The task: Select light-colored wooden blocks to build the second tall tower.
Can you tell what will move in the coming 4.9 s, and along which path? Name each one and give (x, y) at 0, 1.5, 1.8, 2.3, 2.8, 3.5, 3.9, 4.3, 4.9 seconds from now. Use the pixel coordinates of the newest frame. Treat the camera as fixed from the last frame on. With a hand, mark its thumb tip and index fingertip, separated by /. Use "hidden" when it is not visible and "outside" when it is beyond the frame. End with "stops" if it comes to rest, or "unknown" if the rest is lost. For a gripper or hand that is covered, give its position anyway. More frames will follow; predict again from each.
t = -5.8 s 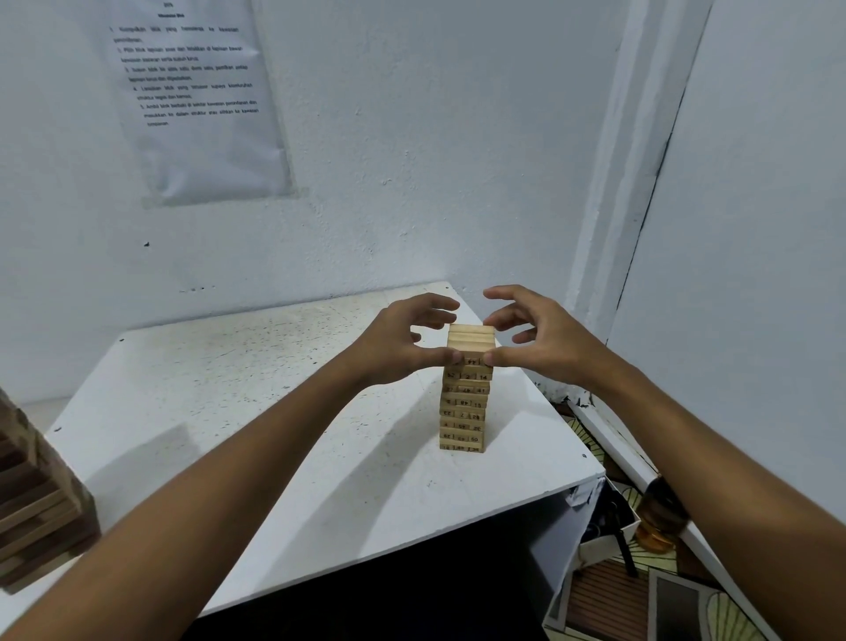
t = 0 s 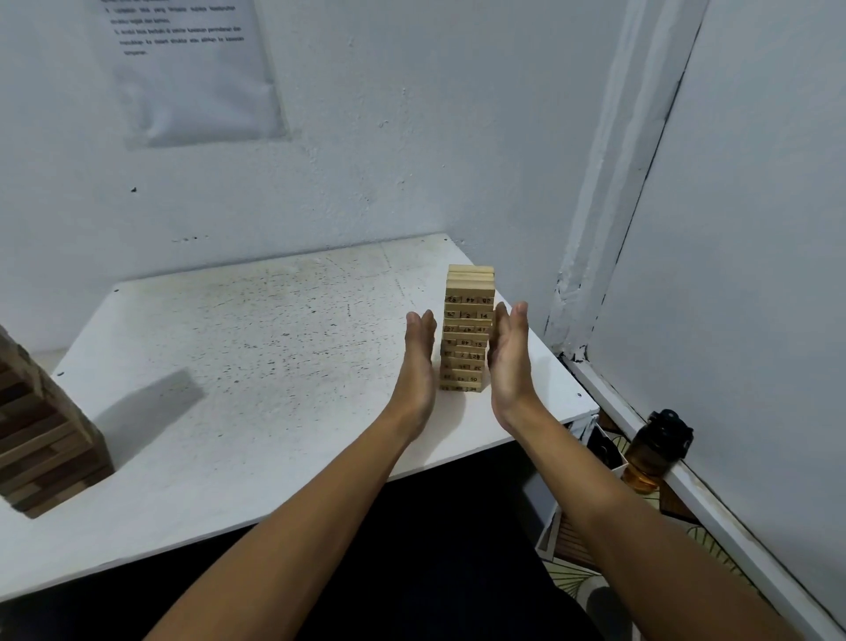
light wooden block tower: (467, 330) (467, 327) (466, 326) (448, 320) (409, 310) (370, 290) (363, 277) (359, 264) (359, 254)
left hand: (423, 305)/(436, 310) (461, 393)/(456, 336) (460, 390)/(455, 335) (451, 380)/(442, 333) (416, 369)/(401, 321) (377, 340)/(361, 301) (369, 326)/(356, 289) (365, 311)/(351, 276) (364, 301)/(351, 270)
right hand: (515, 300)/(500, 302) (456, 387)/(486, 307) (455, 384)/(480, 306) (441, 381)/(456, 305) (406, 367)/(409, 298) (370, 342)/(370, 281) (365, 325)/(363, 268) (361, 310)/(359, 257) (360, 299)/(358, 250)

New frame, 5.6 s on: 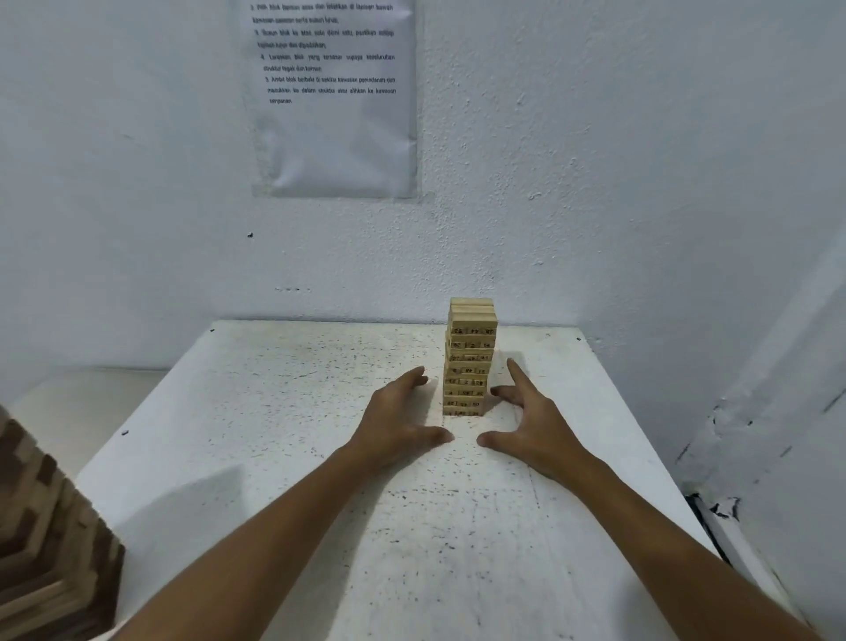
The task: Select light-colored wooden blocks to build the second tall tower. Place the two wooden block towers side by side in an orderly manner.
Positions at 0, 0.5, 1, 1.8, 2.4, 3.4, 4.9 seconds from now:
dark brown wooden block tower: (48, 542) (48, 542) (48, 542) (48, 542) (18, 508) (42, 498) (305, 415)
left hand: (455, 433)/(420, 365) (420, 588)/(390, 486) outside outside outside/(37, 539) outside/(71, 547) (303, 539)/(301, 452)
right hand: (475, 439)/(510, 358) (434, 577)/(464, 474) outside/(234, 545) outside/(110, 468) outside/(81, 475) outside/(76, 485) (300, 546)/(318, 417)

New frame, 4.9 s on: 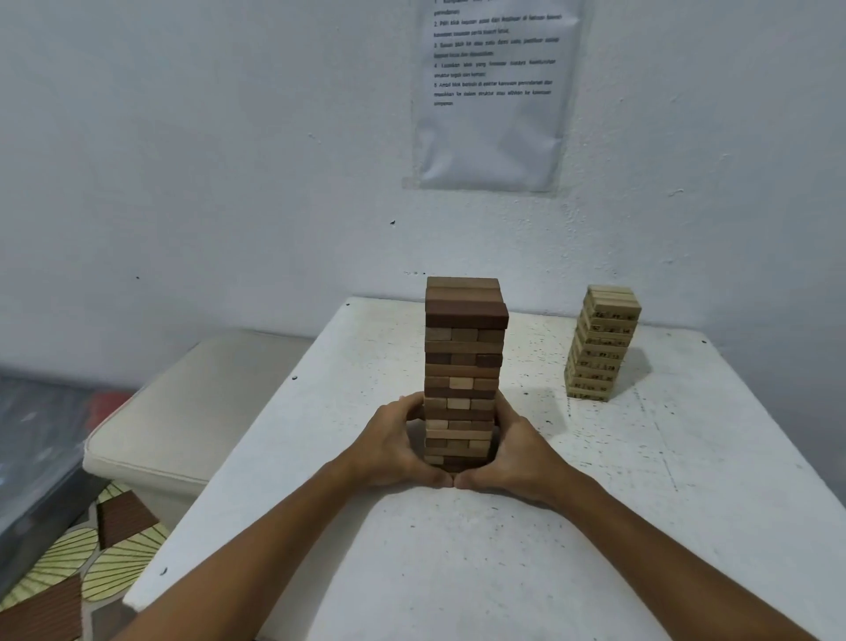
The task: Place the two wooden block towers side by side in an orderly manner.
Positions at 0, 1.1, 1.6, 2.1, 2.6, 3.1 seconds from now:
dark brown wooden block tower: (463, 373) (501, 342) (496, 324) (493, 312) (490, 306) (490, 304)
left hand: (456, 477)/(449, 407) (488, 434)/(490, 374) (482, 411)/(485, 357) (481, 395)/(483, 344) (479, 389)/(481, 340) (476, 387)/(478, 340)
right hand: (454, 482)/(465, 379) (490, 436)/(507, 349) (486, 414)/(502, 334) (482, 398)/(493, 328) (481, 393)/(495, 325) (480, 394)/(502, 324)

